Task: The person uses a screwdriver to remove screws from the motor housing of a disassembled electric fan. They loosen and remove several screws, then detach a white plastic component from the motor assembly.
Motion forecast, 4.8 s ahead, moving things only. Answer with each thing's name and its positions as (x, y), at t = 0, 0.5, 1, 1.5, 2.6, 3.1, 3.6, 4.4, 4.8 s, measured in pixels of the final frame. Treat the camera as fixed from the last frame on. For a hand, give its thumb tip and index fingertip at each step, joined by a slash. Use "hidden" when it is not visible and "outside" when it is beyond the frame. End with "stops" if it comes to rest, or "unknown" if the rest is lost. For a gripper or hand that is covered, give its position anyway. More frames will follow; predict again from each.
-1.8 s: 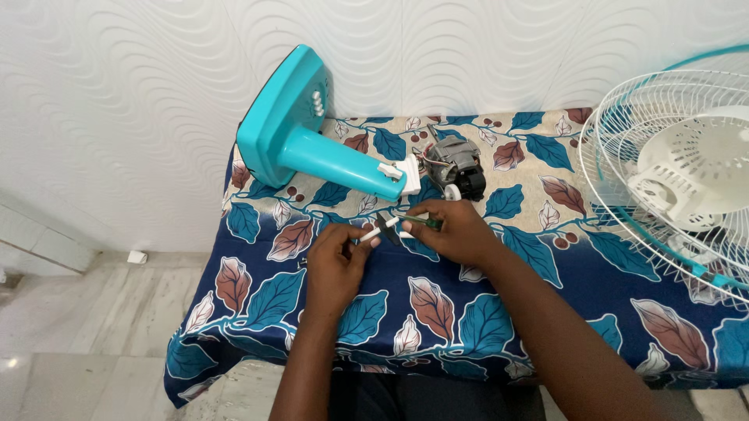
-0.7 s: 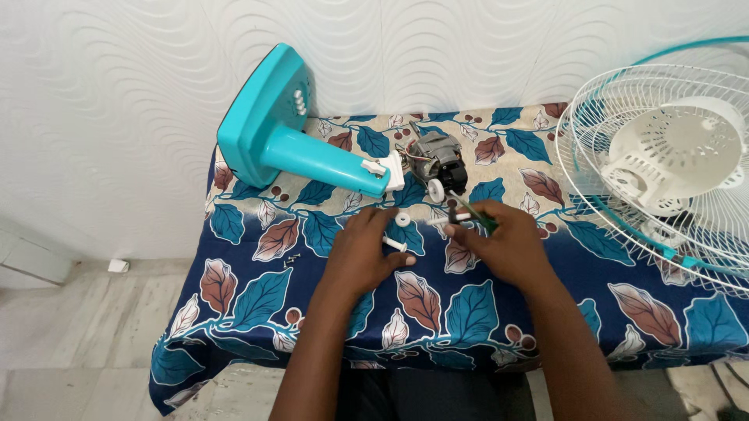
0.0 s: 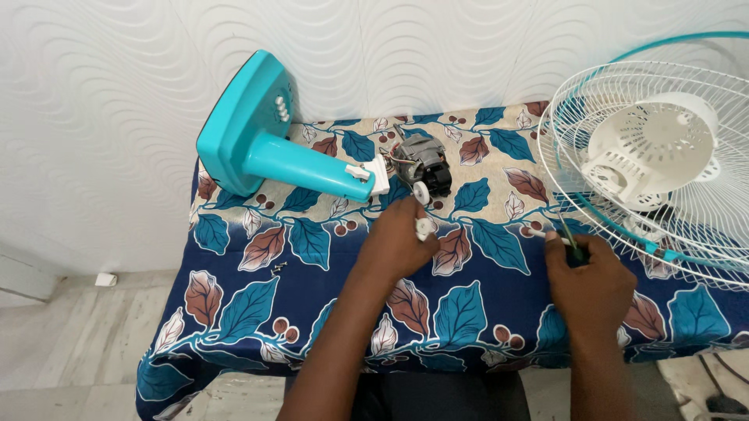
green screwdriver: (570, 242) (583, 239) (589, 239) (576, 211) (459, 141) (469, 144) (471, 147) (441, 145) (444, 189)
white shaft with black cover plate: (543, 235) (560, 236) (557, 239) (551, 236) stops
white plastic gear wheel: (425, 225) (522, 239) (520, 231) stops
white plastic pinion pin: (421, 235) (513, 244) (509, 252) (503, 248) stops
left hand: (433, 239)/(421, 218) (529, 255)/(526, 229) (514, 247)/(504, 211) (375, 164)/(369, 163) (331, 162)/(325, 170) (333, 162)/(327, 172) (422, 212)/(409, 213) (418, 197)/(406, 164) (420, 199)/(406, 166)
right hand: (551, 236)/(571, 243) (566, 234)/(584, 243) (580, 235)/(586, 244) (562, 217)/(566, 240) (422, 150)/(451, 153) (443, 144)/(456, 155) (446, 147)/(462, 152) (448, 159)/(448, 156) (440, 189)/(451, 187)

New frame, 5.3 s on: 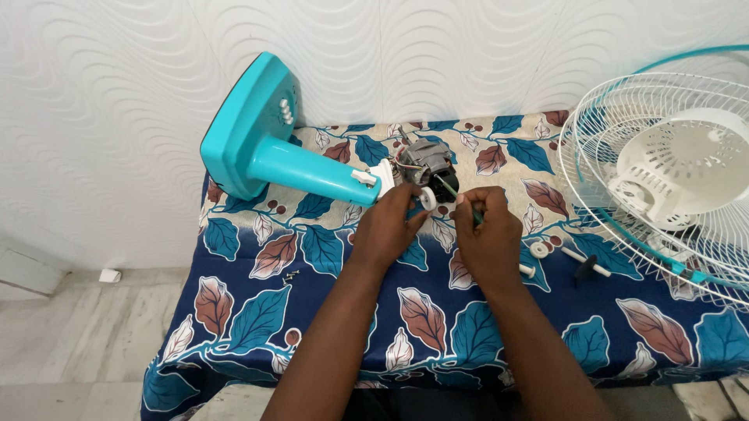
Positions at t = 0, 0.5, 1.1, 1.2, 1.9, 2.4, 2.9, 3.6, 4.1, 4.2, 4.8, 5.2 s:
green screwdriver: (461, 200) (460, 198) (457, 207) (455, 209) (438, 224) (404, 191) (404, 215) (403, 213) (403, 212) stops
left hand: (426, 214)/(416, 192) (420, 205)/(412, 199) (417, 206)/(413, 197) (418, 206)/(412, 199) (423, 207)/(417, 208) (406, 197)/(406, 192) (411, 218)/(404, 210) (408, 217)/(404, 208) (406, 216)/(406, 206) (407, 215)/(406, 207) (414, 209)/(403, 215) (414, 216)/(404, 204)
right hand: (458, 199)/(469, 200) (461, 198)/(470, 195) (447, 208)/(461, 201) (446, 210)/(460, 202) (428, 229)/(443, 218) (437, 216)/(453, 210) (460, 157)/(462, 159) (453, 164)/(455, 168) (452, 164)/(453, 171) (449, 164)/(452, 171) (449, 169)/(450, 177) (449, 168)/(449, 176)

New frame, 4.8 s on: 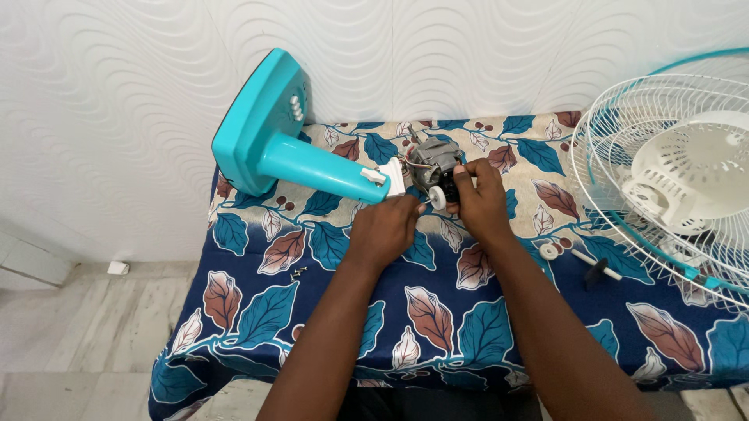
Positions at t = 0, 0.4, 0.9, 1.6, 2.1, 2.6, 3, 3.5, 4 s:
left hand: (422, 208)/(412, 213) (422, 214)/(413, 202) (412, 220)/(425, 199) (409, 213)/(408, 202) (405, 211)/(406, 202) (404, 213)/(404, 202) (405, 213)/(405, 203) (404, 212)/(406, 202) (411, 211)/(401, 206)

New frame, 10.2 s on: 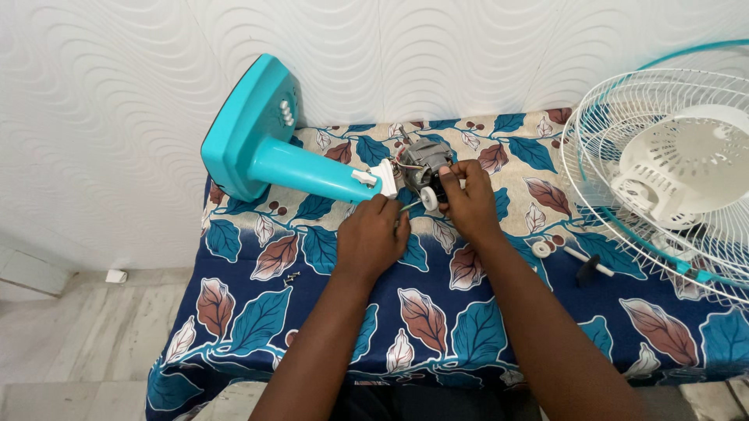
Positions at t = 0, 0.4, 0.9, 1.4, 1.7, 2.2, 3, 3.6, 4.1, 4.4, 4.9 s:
green screwdriver: (405, 208) (403, 203) (403, 198) (379, 197) (371, 196) (370, 204) stops
left hand: (406, 216)/(397, 212) (399, 213)/(394, 204) (387, 215)/(392, 195) (368, 200)/(368, 163) (356, 192)/(350, 163) (368, 199)/(357, 201) stops
right hand: (442, 171)/(450, 174) (440, 171)/(453, 166) (435, 174)/(454, 164) (442, 172)/(453, 157) (440, 178)/(460, 148) (454, 164)/(459, 157) (414, 205)/(421, 180) (420, 205)/(411, 184) (423, 204)/(419, 186) (423, 202)/(417, 185) (428, 207)/(420, 195)

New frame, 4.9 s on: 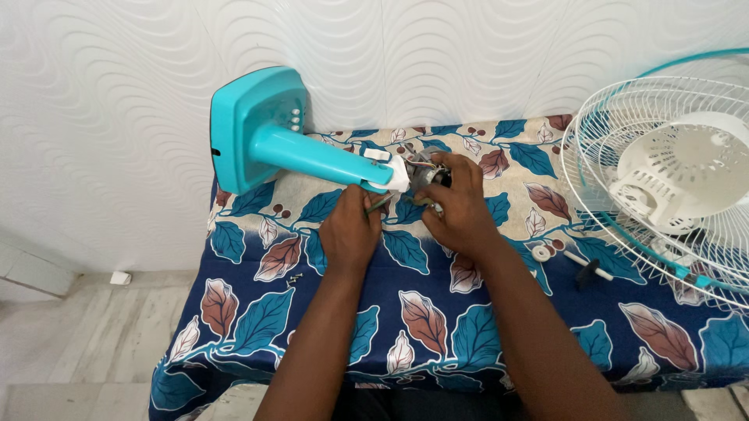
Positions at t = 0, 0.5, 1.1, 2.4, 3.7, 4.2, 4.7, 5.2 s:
green screwdriver: (377, 205) (378, 206) (378, 219) (416, 213) stops
turquoise fan base: (276, 144) (276, 144) (272, 156) (272, 170) stops
left hand: (373, 205)/(363, 201) (377, 204)/(364, 200) (387, 205)/(366, 218) (412, 224)/(410, 213) (407, 226)/(407, 215) (406, 225)/(409, 214) (413, 221)/(401, 218) (418, 221)/(404, 222)
right hand: (431, 210)/(423, 198) (433, 199)/(431, 197) (432, 216)/(426, 171) (461, 189)/(452, 156) (435, 195)/(456, 157) stops

